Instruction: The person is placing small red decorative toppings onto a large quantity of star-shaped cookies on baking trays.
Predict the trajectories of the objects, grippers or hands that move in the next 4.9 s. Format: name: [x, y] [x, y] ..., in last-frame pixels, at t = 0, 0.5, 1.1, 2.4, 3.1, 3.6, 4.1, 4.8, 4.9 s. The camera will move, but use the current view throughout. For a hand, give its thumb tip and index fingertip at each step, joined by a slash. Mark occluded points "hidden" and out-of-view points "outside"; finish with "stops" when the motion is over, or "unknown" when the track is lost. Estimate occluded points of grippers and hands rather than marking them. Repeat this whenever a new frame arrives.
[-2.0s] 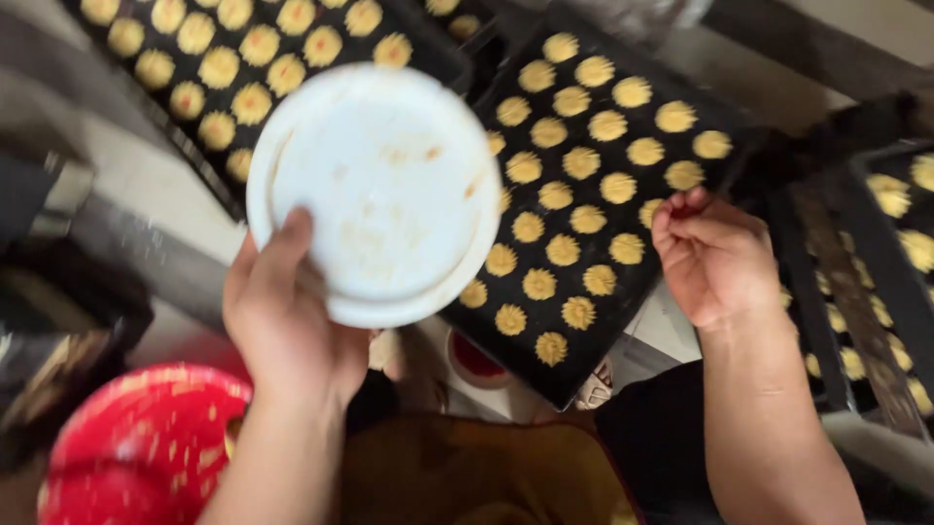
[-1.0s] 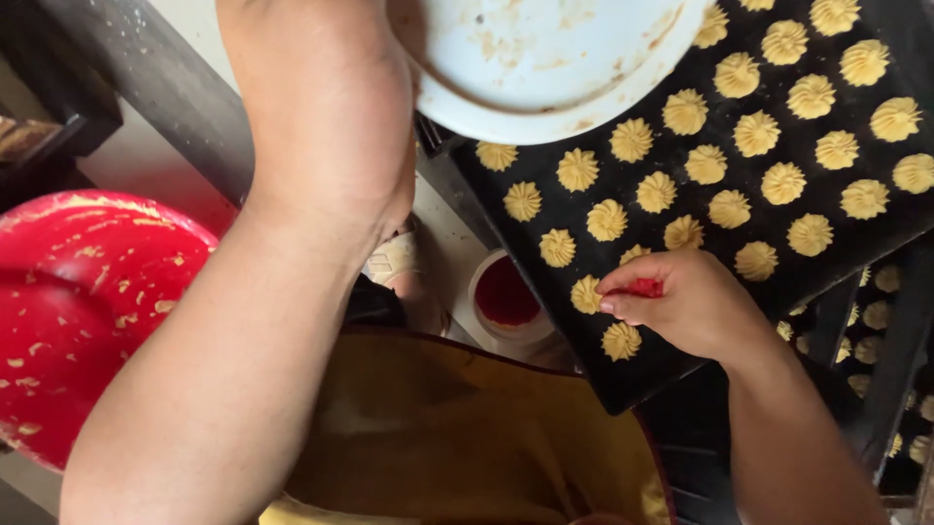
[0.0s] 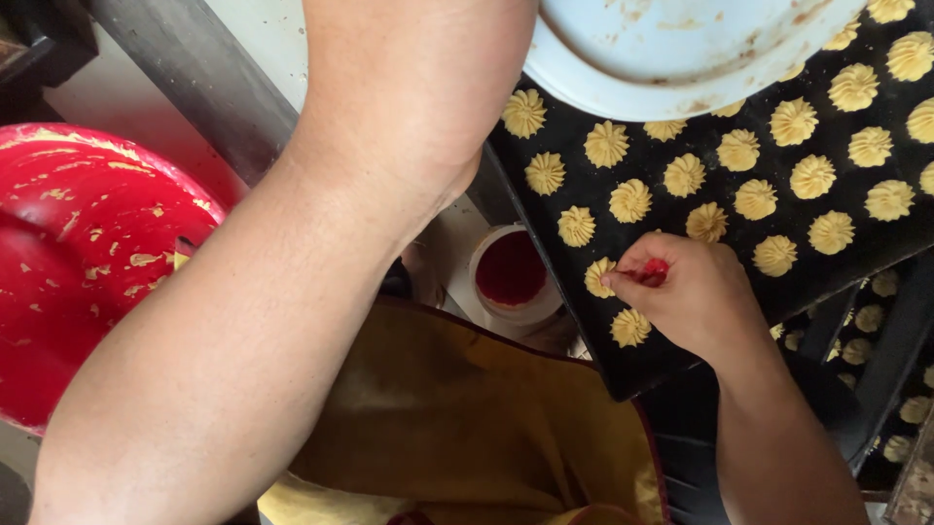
white round plastic lid: [676, 15] [651, 22] [630, 30] [636, 12] [685, 20] [595, 9] [523, 0] [623, 69] [620, 34]
handful of small red toppings: [651, 270] [689, 261] [717, 261] [706, 220] [709, 211] [609, 241] [713, 209] [729, 300] [735, 299]
left hand: [302, 57]/[308, 81] [326, 90]/[332, 117] [362, 116]/[368, 143] outside outside unknown
right hand: [605, 276]/[625, 272] [699, 260]/[686, 251] [677, 262]/[672, 252] [665, 223]/[660, 213] [664, 216]/[660, 205] [583, 249]/[583, 233] [739, 209]/[723, 191] [689, 312]/[687, 306] [700, 306]/[689, 299]

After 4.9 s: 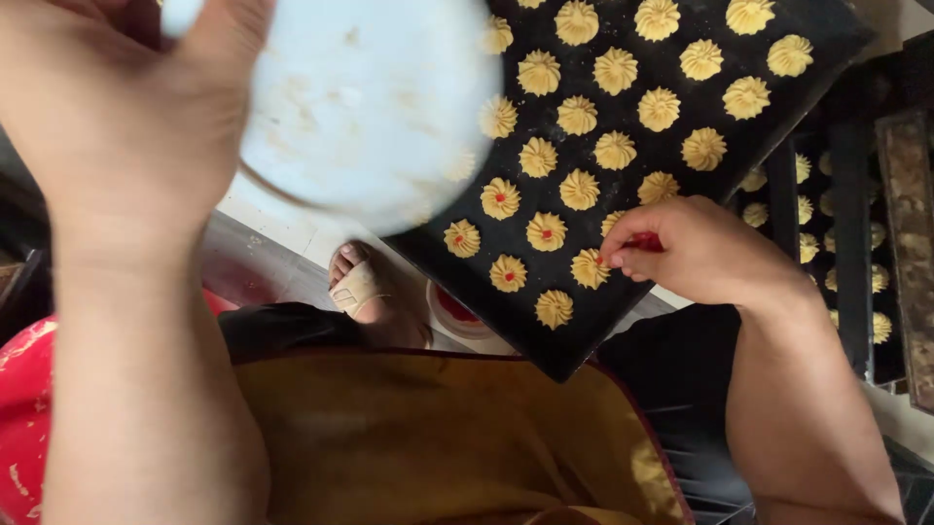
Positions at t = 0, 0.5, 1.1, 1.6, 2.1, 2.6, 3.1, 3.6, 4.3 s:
white round plastic lid: [336, 85] [318, 128] [376, 134] [368, 132] [369, 126] [306, 187] [351, 157] [378, 129] [316, 92]
handful of small red toppings: [644, 242] [629, 245] [633, 244] [628, 250] [634, 255] [616, 254] [597, 289] [599, 280] [629, 190]
left hand: outside/[246, 15] [314, 52]/[285, 84] [304, 88]/[289, 82] [294, 88]/[288, 73] [271, 76]/[266, 67] [239, 50]/[229, 64] [241, 62]/[241, 62] [183, 34]/[195, 48] [231, 24]/[212, 34]
right hand: [613, 262]/[605, 257] [604, 259]/[623, 252] [607, 257]/[626, 248] [603, 263]/[625, 255] [605, 267]/[631, 259] [613, 261]/[583, 259] [570, 314]/[567, 305] [566, 307]/[580, 290] [629, 188]/[615, 180]

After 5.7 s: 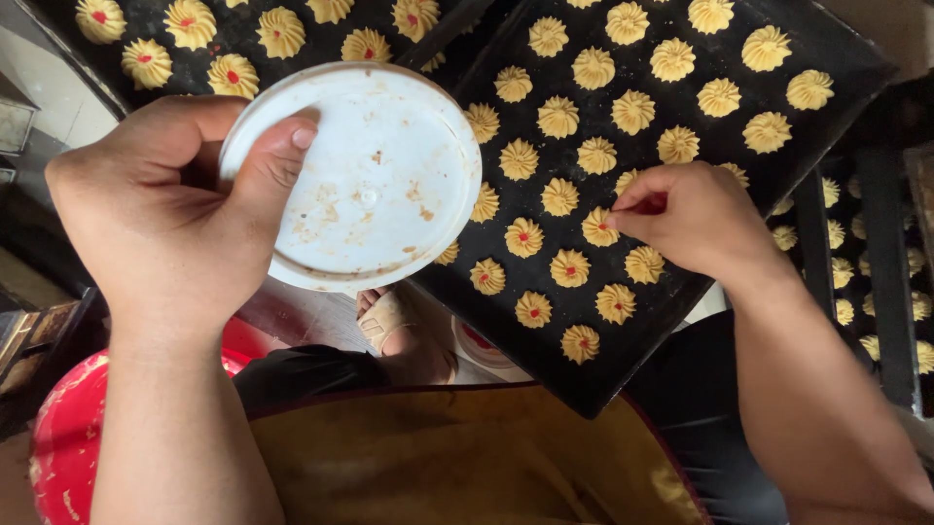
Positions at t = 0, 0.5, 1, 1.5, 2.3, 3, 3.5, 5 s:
white round plastic lid: [350, 176] [346, 176] [322, 191] [351, 189] [388, 174] [392, 204] [386, 171] [381, 189]
handful of small red toppings: [651, 203] [635, 194] [594, 198] [603, 186] [699, 241] [683, 236] [709, 220] [683, 175]
left hand: [303, 121]/[258, 120] [292, 127]/[257, 129] [227, 120]/[213, 124] [298, 128]/[274, 128] [322, 111]/[302, 109] [318, 123]/[306, 121] [325, 106]/[301, 102] [298, 136]/[278, 128]
right hand: [613, 220]/[617, 213] [631, 200]/[623, 190] [598, 196]/[588, 188] [570, 206]/[573, 200] [653, 259]/[652, 253] [650, 258]/[662, 249] [723, 215]/[696, 210] [653, 192]/[650, 181]

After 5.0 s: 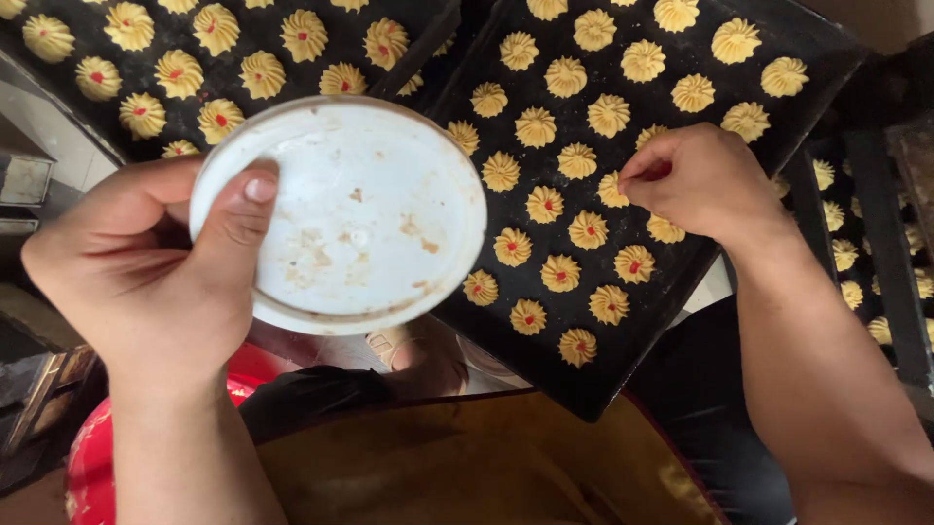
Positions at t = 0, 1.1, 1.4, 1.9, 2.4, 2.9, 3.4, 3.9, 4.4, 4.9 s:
white round plastic lid: [339, 214] [336, 234] [352, 238] [337, 239] [331, 141] [337, 157] [282, 117] [301, 150] [326, 156] [330, 161]
handful of small red toppings: [654, 171] [608, 152] [617, 147] [657, 103] [663, 72] [624, 71] [629, 81] [697, 127] [697, 127] [688, 129]
left hand: [247, 170]/[228, 164] [235, 193]/[220, 191] [267, 194]/[247, 187] [281, 193]/[243, 176] [251, 72]/[232, 80] [238, 72]/[245, 81] [149, 45]/[159, 58] [151, 48]/[165, 58] [222, 76]/[201, 67] [226, 84]/[202, 72]
right hand: [626, 189]/[622, 178] [603, 158]/[598, 148] [583, 157]/[581, 150] [668, 102]/[656, 83] [678, 62]/[666, 55] [602, 91]/[601, 84] [613, 110]/[614, 97] [674, 151]/[669, 146] [664, 160]/[665, 149] [663, 159]/[673, 146]

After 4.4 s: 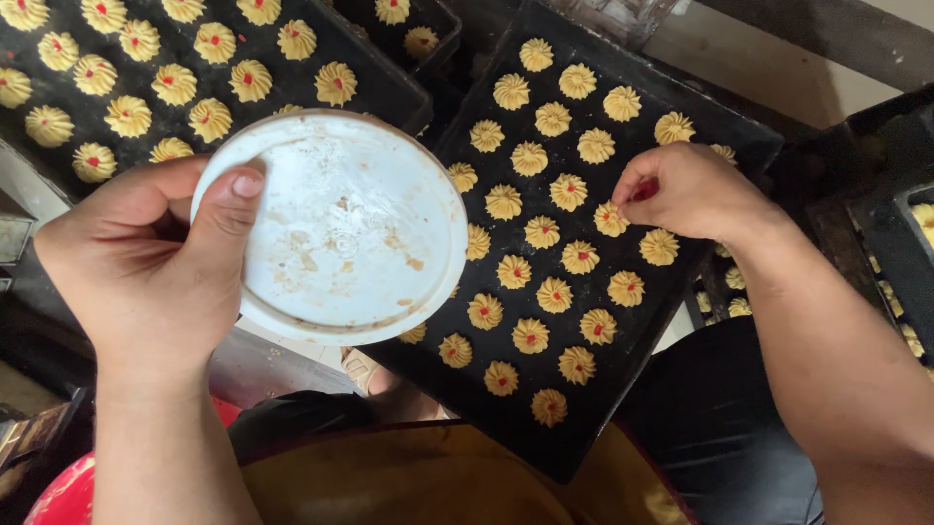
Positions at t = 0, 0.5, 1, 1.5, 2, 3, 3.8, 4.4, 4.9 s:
white round plastic lid: [330, 226] [333, 230] [336, 232] [227, 223] [163, 319] [259, 239] [297, 234] [301, 231] [318, 228]
handful of small red toppings: [644, 190] [638, 191] [683, 212] [683, 212] [675, 145] [622, 125] [631, 100] [630, 94] [673, 115]
left hand: [251, 169]/[233, 162] [254, 175]/[234, 166] [258, 173]/[239, 161] [177, 190]/[178, 182] [182, 161]/[171, 164] [155, 173]/[153, 171] [201, 183]/[192, 183] [205, 182]/[195, 177] [226, 179]/[214, 174]
right hand: [619, 218]/[619, 208] [619, 216]/[627, 206] [662, 234]/[657, 229] [676, 236]/[675, 230] [669, 155]/[665, 140] [617, 128]/[614, 118] [619, 115]/[616, 105] [627, 92]/[627, 86] [674, 117]/[672, 113]

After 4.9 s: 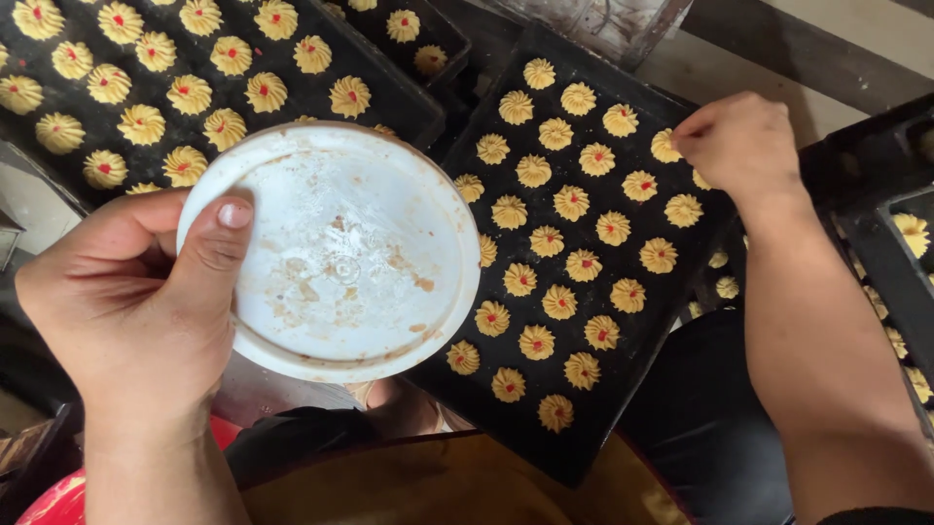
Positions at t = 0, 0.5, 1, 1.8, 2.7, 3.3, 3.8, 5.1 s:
white round plastic lid: [328, 252] [182, 338] [337, 277] [316, 260] [332, 266] [331, 266] [330, 266] [324, 270]
handful of small red toppings: [682, 137] [714, 130] [734, 163] [717, 151] [695, 188] [695, 188] [702, 196] hidden
left hand: [237, 202]/[225, 196] [180, 221]/[174, 213] [275, 216]/[254, 198] [239, 207]/[222, 186] [268, 217]/[246, 194] [268, 219]/[248, 197] [265, 218]/[249, 198] [261, 230]/[244, 213]
right hand: [682, 139]/[680, 135] [723, 102]/[708, 104] [727, 168]/[725, 163] [721, 143]/[722, 139] [682, 203]/[692, 189] [692, 201]/[691, 190] [695, 206]/[712, 187] [693, 207]/[710, 192]

